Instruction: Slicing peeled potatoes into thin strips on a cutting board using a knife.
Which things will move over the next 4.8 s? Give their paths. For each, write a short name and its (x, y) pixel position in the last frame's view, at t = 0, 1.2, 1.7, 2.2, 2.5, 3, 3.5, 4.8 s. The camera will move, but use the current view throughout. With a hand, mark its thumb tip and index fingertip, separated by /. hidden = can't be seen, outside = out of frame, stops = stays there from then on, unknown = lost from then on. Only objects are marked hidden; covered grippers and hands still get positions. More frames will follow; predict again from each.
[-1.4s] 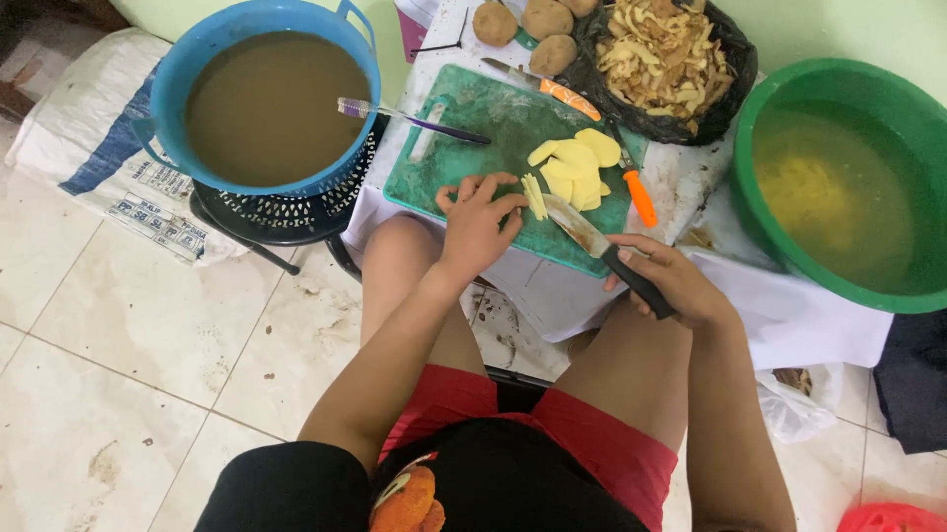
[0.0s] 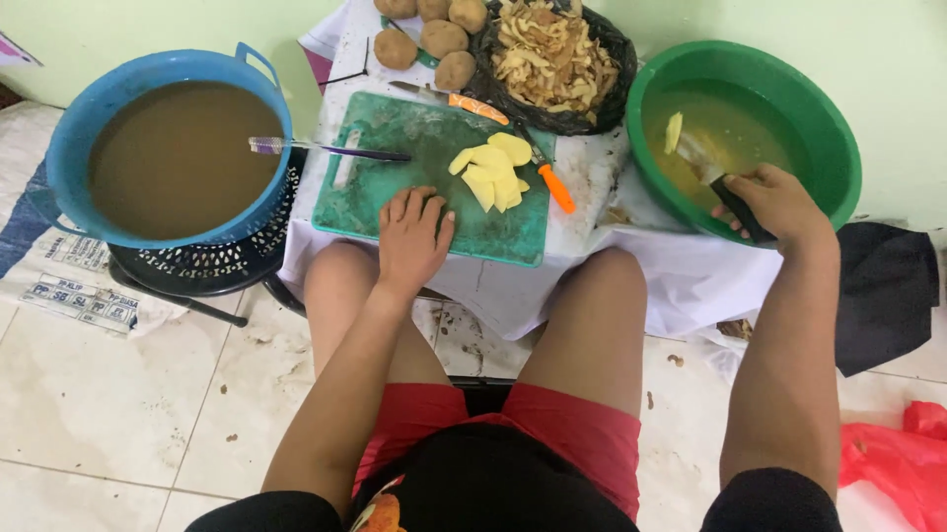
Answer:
black-handled kitchen knife: (718, 180) (534, 219) (524, 227) (500, 237) (495, 234) (486, 231) (481, 229) (480, 250)
potato slice cut into strips: hidden hidden (478, 191) (455, 212) stops
left hand: (449, 213)/(441, 205) (488, 192)/(478, 173) (465, 163)/(465, 162) (450, 204)/(449, 202) (448, 201)/(444, 197) (448, 206)/(442, 195) (454, 224)/(450, 207) (455, 221)/(453, 211)
right hand: (728, 177)/(724, 190) (539, 241)/(550, 234) (541, 263)/(550, 256) (513, 264)/(514, 256) (506, 257)/(510, 244) (499, 260)/(498, 239) (492, 260)/(488, 230) (493, 279)/(485, 248)

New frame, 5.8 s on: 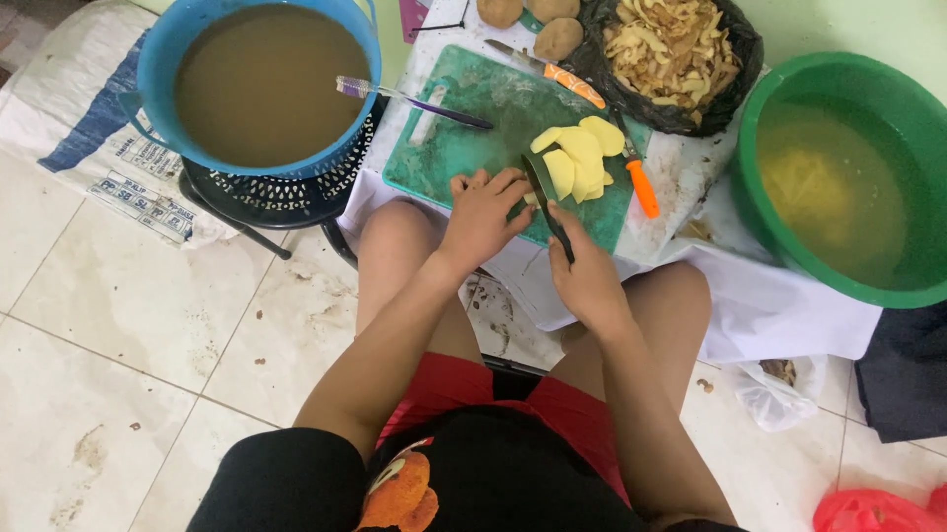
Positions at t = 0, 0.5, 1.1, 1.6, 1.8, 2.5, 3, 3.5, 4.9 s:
black-handled kitchen knife: (547, 211) (558, 241) (552, 228) (550, 238) (552, 228) (547, 231) (553, 226) (541, 221) (554, 218)
right hand: (554, 233)/(550, 202) (568, 280)/(564, 247) (561, 255)/(554, 223) (555, 269)/(551, 234) (557, 255)/(554, 220) (550, 253)/(543, 220) (559, 254)/(551, 220) (547, 246)/(540, 214) (562, 242)/(554, 214)

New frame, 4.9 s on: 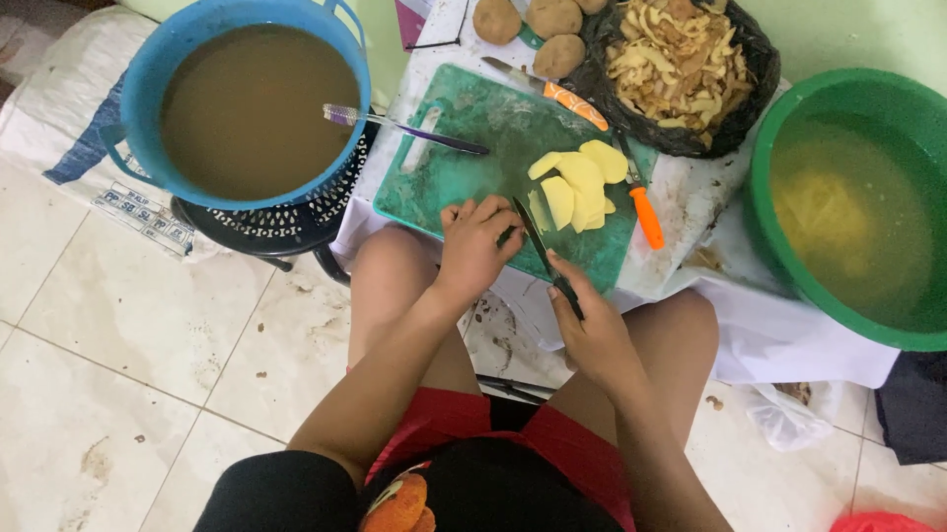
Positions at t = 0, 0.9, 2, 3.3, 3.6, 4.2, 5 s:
black-handled kitchen knife: (547, 260) (579, 265) (598, 276) (863, 215) (818, 191) (589, 232) (583, 242)
potato slice cut into strips: hidden hidden hidden (549, 176) (543, 169) (522, 176) (524, 210)
left hand: (519, 228)/(517, 230) (525, 219)/(526, 217) (539, 206)/(537, 216) (561, 174)/(563, 152) (555, 170)/(552, 159) (530, 172)/(530, 163) (535, 199)/(528, 191)
right hand: (556, 287)/(548, 255) (593, 289)/(583, 253) (603, 276)/(587, 252) (847, 255)/(857, 229) (792, 240)/(818, 213) (597, 280)/(601, 251) (588, 272)/(591, 248)

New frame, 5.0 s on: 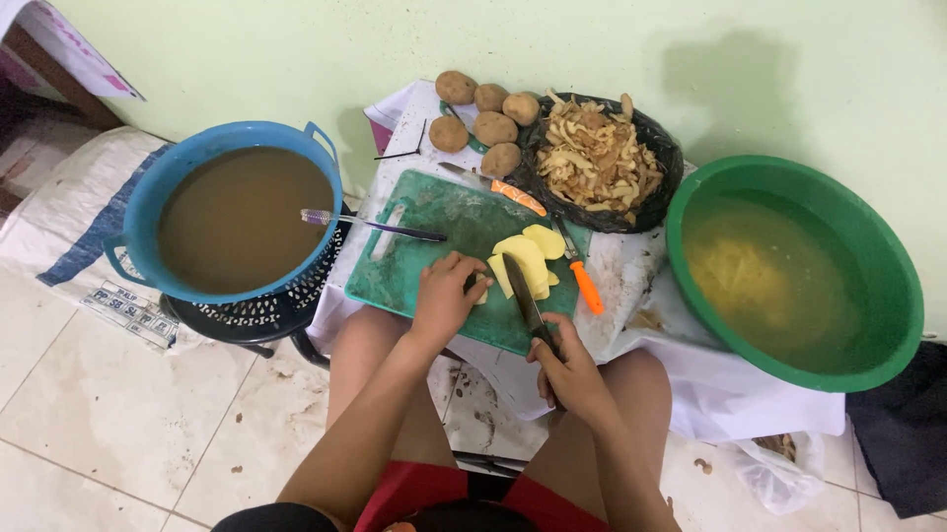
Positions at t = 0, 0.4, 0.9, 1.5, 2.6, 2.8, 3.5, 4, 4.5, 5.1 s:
black-handled kitchen knife: (531, 313) (532, 301) (520, 314) (514, 306) (507, 315) (509, 310) (497, 304) stops
right hand: (538, 341)/(540, 318) (536, 331)/(538, 308) (531, 344)/(530, 320) (518, 328)/(512, 299) (513, 344)/(506, 318) (513, 335)/(509, 309) (502, 325)/(495, 301) (508, 334)/(502, 310) stops

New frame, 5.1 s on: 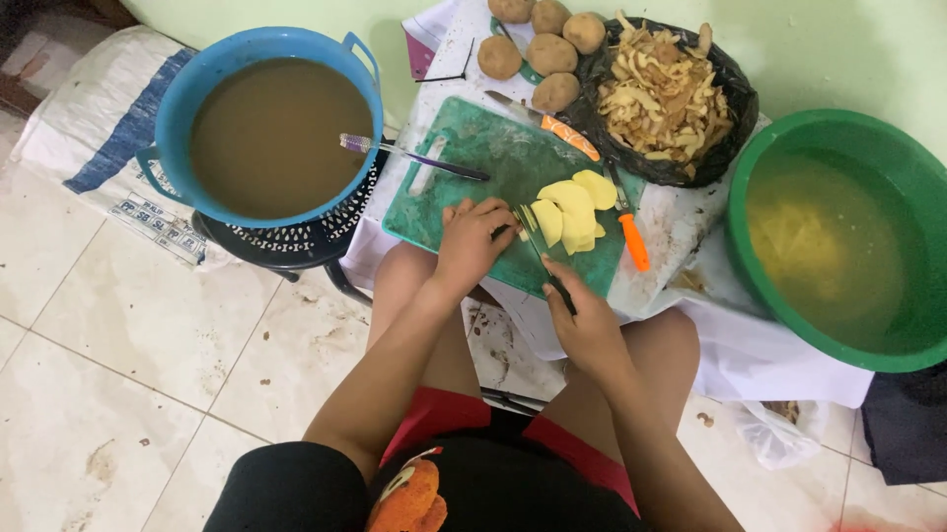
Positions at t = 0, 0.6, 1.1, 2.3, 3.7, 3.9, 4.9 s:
black-handled kitchen knife: (543, 260) (542, 264) (548, 263) (543, 247) (552, 264) (542, 255) (573, 285)
left hand: (517, 228)/(516, 229) (517, 228)/(517, 225) (517, 226)/(517, 225) (523, 233)/(526, 231) (522, 223)/(514, 242) (527, 223)/(516, 239) (534, 242)/(538, 221)
right hand: (549, 286)/(543, 261) (550, 295)/(543, 268) (552, 283)/(547, 256) (550, 274)/(543, 250) (559, 287)/(551, 263) (547, 278)/(541, 254) (590, 318)/(580, 290)

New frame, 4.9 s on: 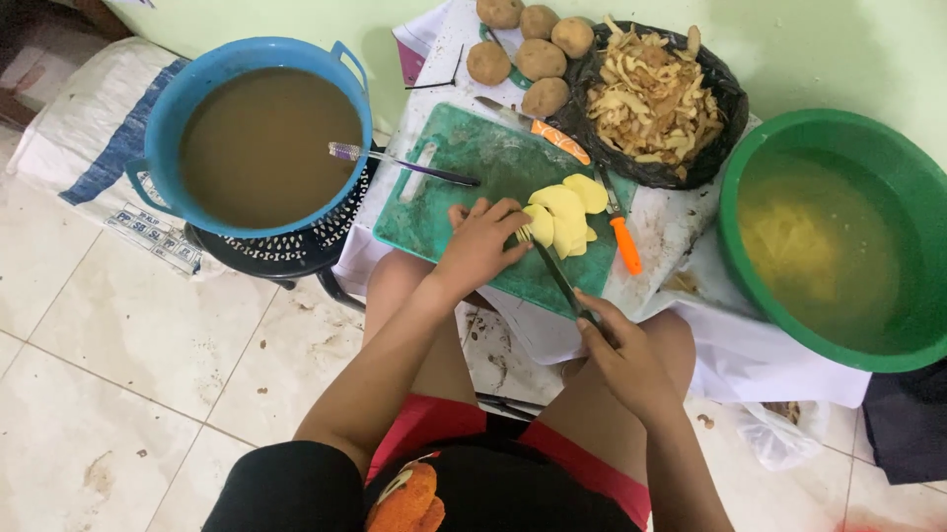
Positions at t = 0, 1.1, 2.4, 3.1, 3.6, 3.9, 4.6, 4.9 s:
black-handled kitchen knife: (567, 290) (573, 292) (801, 258) (857, 235) (621, 277) (599, 280) (594, 276) (591, 253)
potato slice cut into strips: (524, 235) (517, 240) (792, 166) (784, 215) (784, 215) hidden hidden hidden
peeled potato slice: (539, 225) (539, 225) (539, 225) (539, 225) (544, 208) (538, 217) (554, 176) (525, 230)
left hand: (527, 247)/(531, 226) (512, 230)/(516, 232) (534, 223)/(543, 215) (522, 221)/(529, 213) (526, 207)/(539, 184) (519, 204)/(520, 204) (534, 181)/(530, 181) (505, 220)/(509, 223)
right hand: (583, 322)/(574, 294) (582, 289)/(566, 273) (813, 268)/(819, 232) (855, 266)/(869, 233) (639, 300)/(629, 273) (615, 299)/(604, 279) (606, 298)/(598, 280) (596, 273)/(595, 265)

